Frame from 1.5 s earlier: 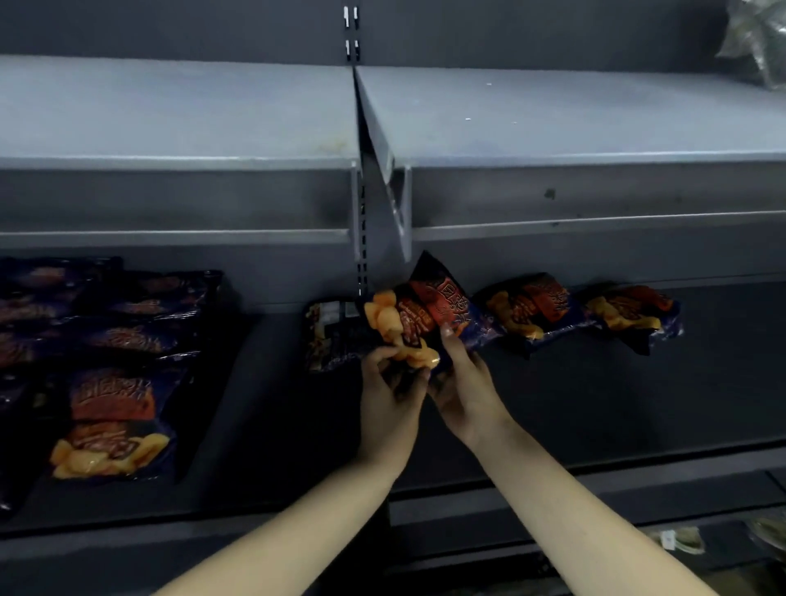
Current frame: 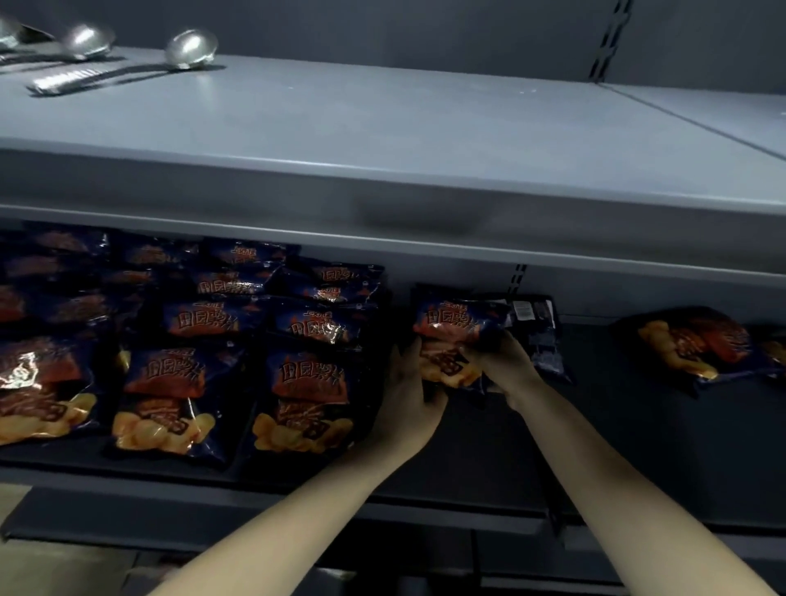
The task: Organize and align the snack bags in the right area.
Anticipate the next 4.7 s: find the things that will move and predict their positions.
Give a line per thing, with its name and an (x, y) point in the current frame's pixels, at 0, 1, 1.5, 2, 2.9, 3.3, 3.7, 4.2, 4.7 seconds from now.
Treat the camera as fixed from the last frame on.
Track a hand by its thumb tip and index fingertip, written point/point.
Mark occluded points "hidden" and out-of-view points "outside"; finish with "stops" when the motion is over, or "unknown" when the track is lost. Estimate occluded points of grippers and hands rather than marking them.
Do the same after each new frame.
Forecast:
blue and orange snack bag: (454, 342) (425, 304) (423, 289) stops
blue and orange snack bag: (537, 334) (537, 334) (537, 334) (542, 345) (520, 381) (504, 336) (457, 334) (440, 340) (428, 330)
left hand: (442, 383)/(419, 326) (437, 352)/(386, 320) (481, 369)/(475, 311) (518, 382)/(486, 340) (455, 370)/(480, 362) (447, 351)/(428, 330) (465, 348)/(430, 320) (429, 354)/(392, 311) (426, 381)/(392, 325)
right hand: (457, 343)/(462, 344) (437, 350)/(446, 293) (506, 339)/(518, 299) (522, 409)/(530, 366) (552, 361)/(540, 363) (512, 371)/(514, 353) (512, 368)/(511, 353) (454, 371)/(460, 364) (459, 367)/(463, 355)

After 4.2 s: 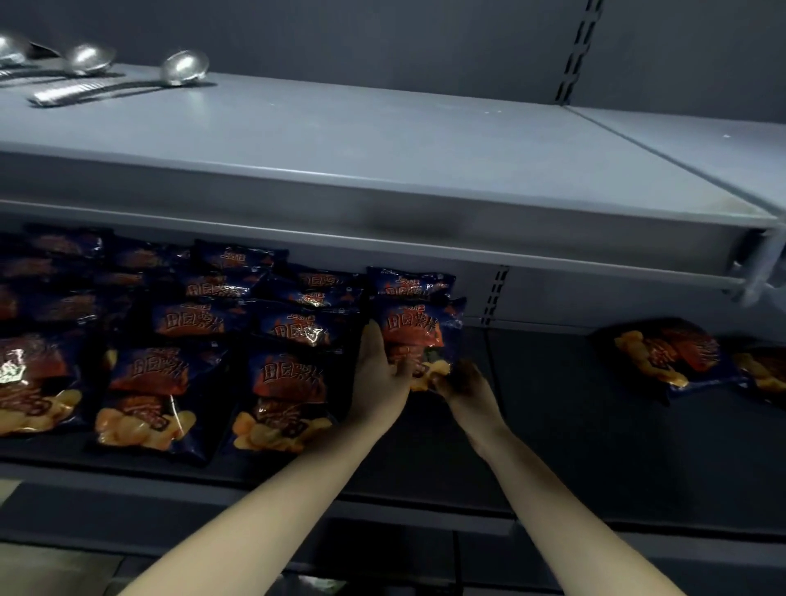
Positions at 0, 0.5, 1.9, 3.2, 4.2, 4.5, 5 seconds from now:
blue and orange snack bag: (418, 343) (407, 334) hidden (411, 318) stops
blue and orange snack bag: (761, 370) (761, 370) outside outside (421, 384) (410, 374) (412, 369)
left hand: (408, 356)/(373, 315) (405, 383)/(373, 328) (782, 437)/outside outside/(765, 344) (403, 428)/(393, 361) (395, 440)/(388, 372) (402, 432)/(393, 369)
right hand: (433, 374)/(440, 368) (438, 371)/(443, 360) outside outside (427, 403)/(436, 363) (424, 399)/(456, 355) (429, 401)/(440, 352)

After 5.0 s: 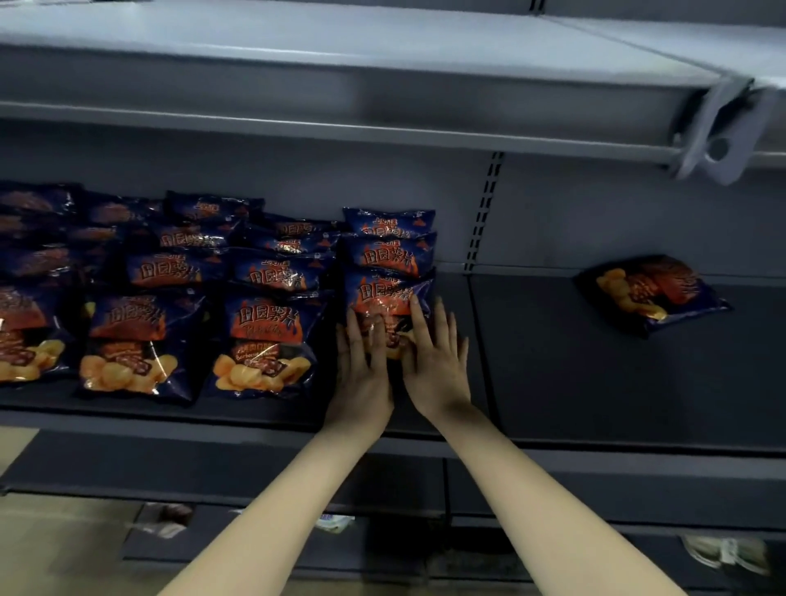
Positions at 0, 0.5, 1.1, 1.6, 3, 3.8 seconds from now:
blue and orange snack bag: (653, 291) (653, 291) (656, 290) (646, 299) (376, 366) (364, 357)
left hand: (381, 373)/(368, 310) (556, 351)/(574, 292) (652, 299)/(618, 290) (643, 343)/(630, 315) (359, 375)/(337, 333) (328, 380)/(288, 327)
right hand: (407, 341)/(416, 293) (628, 315)/(642, 272) (695, 333)/(699, 296) (694, 300)/(642, 295) (379, 356)/(427, 299) (334, 383)/(351, 326)

